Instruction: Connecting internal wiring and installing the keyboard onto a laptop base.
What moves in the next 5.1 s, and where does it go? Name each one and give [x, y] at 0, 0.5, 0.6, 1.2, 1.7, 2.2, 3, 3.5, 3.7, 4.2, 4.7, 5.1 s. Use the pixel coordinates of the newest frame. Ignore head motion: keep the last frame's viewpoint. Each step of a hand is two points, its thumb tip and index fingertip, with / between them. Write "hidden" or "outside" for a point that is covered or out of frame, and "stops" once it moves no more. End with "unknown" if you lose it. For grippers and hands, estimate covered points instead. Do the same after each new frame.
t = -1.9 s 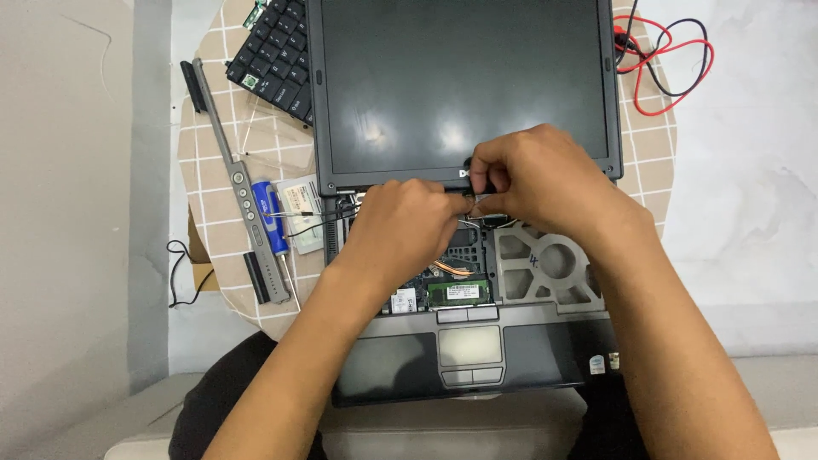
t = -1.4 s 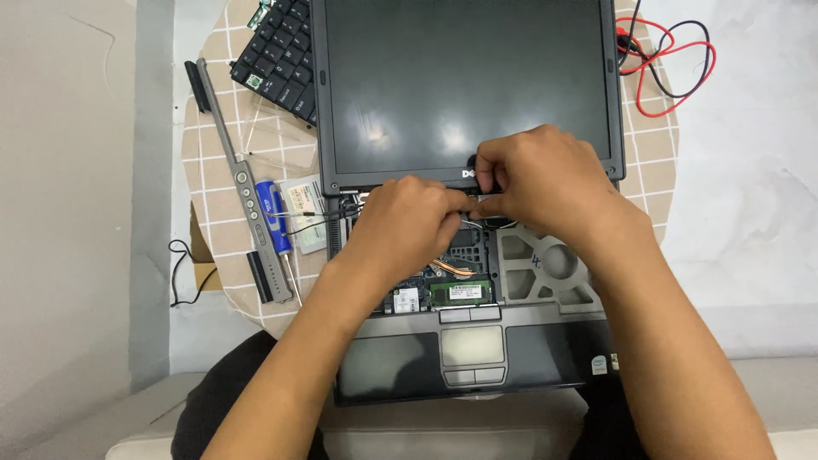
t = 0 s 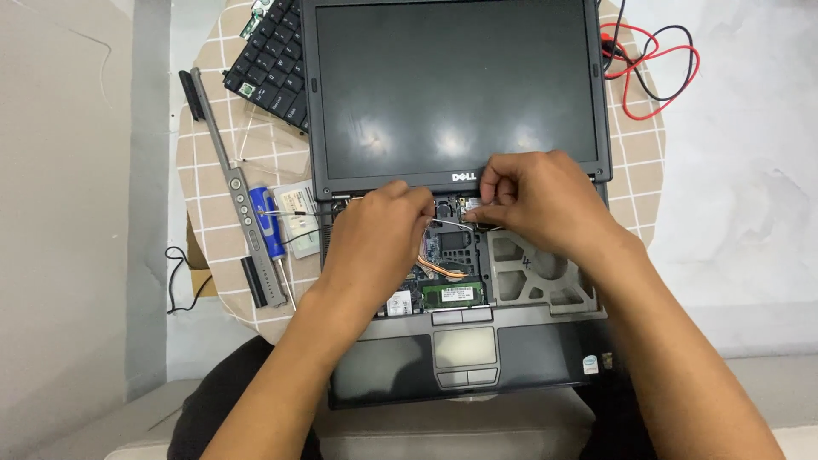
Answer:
thin white antenna wire: [455, 225] [456, 222] [456, 223] [419, 214] [466, 220] [488, 221] [467, 231] [468, 216] [492, 226] [484, 226] [476, 222] [473, 221]
left hand: [419, 221]/[424, 217] [425, 221]/[427, 207] [425, 219]/[426, 205] [395, 178]/[398, 170] [456, 216]/[465, 201] [459, 215]/[466, 201] [430, 224]/[430, 227] [446, 219]/[450, 199] [468, 227]/[471, 213] [463, 214]/[466, 208] [464, 225]/[463, 220] [460, 233]/[458, 228]
right hand: [476, 218]/[489, 205] [480, 220]/[478, 202] [480, 217]/[473, 202] [437, 225]/[423, 203] [486, 230]/[483, 203] [496, 207]/[511, 190] [481, 209]/[470, 200] [473, 200]/[472, 184] [481, 184]/[482, 176] [473, 194]/[472, 181] [479, 194]/[467, 187] [478, 206]/[468, 198]

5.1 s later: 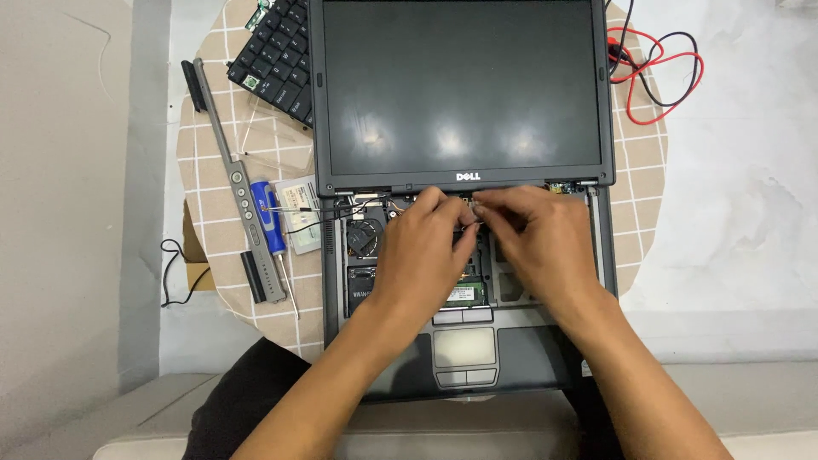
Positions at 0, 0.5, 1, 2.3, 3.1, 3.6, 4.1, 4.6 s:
left hand: [466, 233]/[464, 228] [464, 232]/[459, 232] [460, 222]/[455, 221] [453, 213]/[458, 213] [456, 215]/[456, 215] [457, 214]/[457, 209] [457, 225]/[464, 223] [455, 231]/[461, 232]
right hand: [485, 207]/[475, 198] [486, 211]/[476, 201] [484, 213]/[477, 200] [486, 215]/[476, 207] [486, 220]/[471, 209] [490, 221]/[471, 216] [500, 225]/[474, 222] [499, 232]/[474, 217]

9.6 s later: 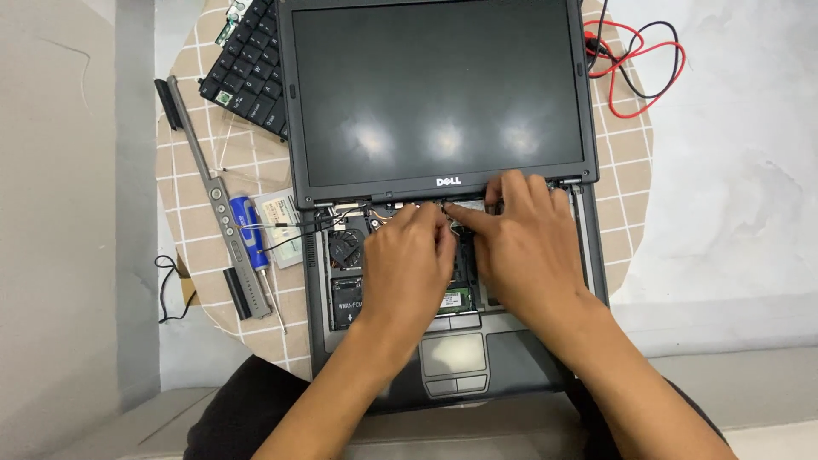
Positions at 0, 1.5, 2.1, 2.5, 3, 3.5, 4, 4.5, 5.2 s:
right hand: [485, 225]/[457, 218] [491, 222]/[462, 212] [483, 226]/[455, 219] [487, 220]/[464, 204] [479, 221]/[465, 213] [481, 223]/[461, 212] [479, 227]/[454, 211] [468, 225]/[453, 216] [487, 216]/[460, 214]

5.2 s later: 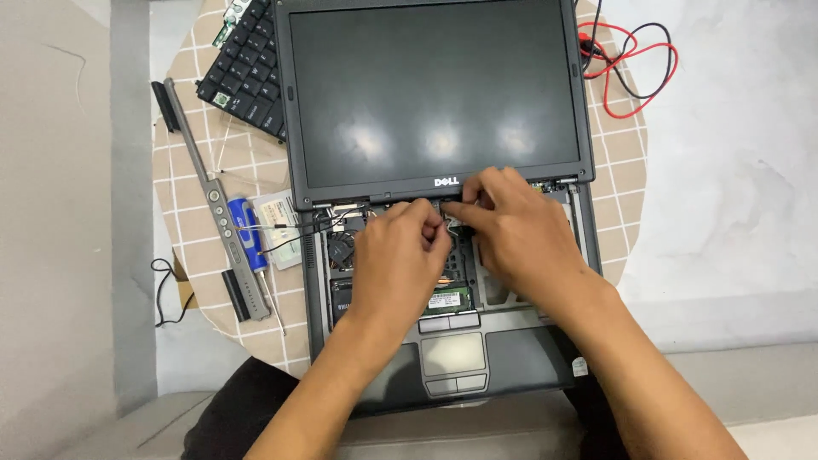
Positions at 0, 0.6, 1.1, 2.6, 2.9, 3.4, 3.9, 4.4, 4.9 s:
thin white antenna wire: [452, 230] [456, 232] [458, 230] [484, 235] [486, 234] [487, 235] [468, 241] hidden hidden
black and gray antenna wire bundle: [295, 227] [295, 227] [295, 227] [295, 227] [295, 227] [295, 227] [327, 227] [360, 226] [362, 240]
left hand: [436, 232]/[438, 232] [435, 230]/[434, 233] [434, 222]/[431, 230] [454, 210]/[456, 211] [433, 243]/[463, 218] [477, 297]/[461, 227] [363, 230]/[363, 190] [353, 268]/[363, 256] [361, 320]/[366, 258]
right hand: [482, 218]/[456, 216] [475, 219]/[458, 211] [477, 219]/[465, 206] [505, 208]/[498, 196] [526, 193]/[523, 184] [511, 189]/[504, 179] [473, 183]/[464, 174] [402, 237]/[382, 212] [392, 247]/[375, 238]

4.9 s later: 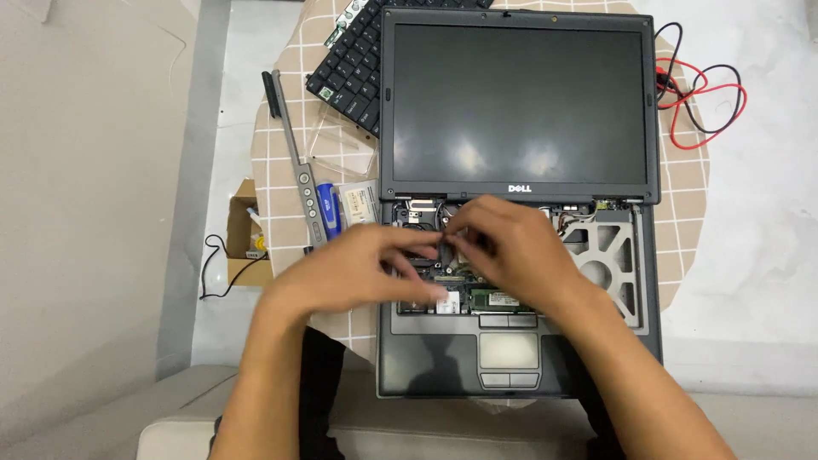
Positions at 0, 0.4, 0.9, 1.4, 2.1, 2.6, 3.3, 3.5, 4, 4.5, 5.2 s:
left hand: [446, 300]/[439, 249] [431, 241]/[431, 221] [417, 218]/[426, 203] [405, 210]/[408, 208] [435, 241]/[434, 224] [435, 238]/[435, 232] [420, 249]/[430, 251] [420, 247]/[425, 250] [421, 248]/[429, 247] [435, 249]/[433, 244] [448, 259]/[453, 250]
right hand: [460, 243]/[447, 233] [487, 229]/[476, 215] [460, 249]/[448, 245] [475, 262]/[464, 261] [476, 204]/[490, 230] [459, 219]/[444, 218] [459, 239]/[439, 237] [457, 237]/[448, 232] [450, 241]/[447, 230] [451, 238]/[442, 225] [458, 231]/[447, 218]

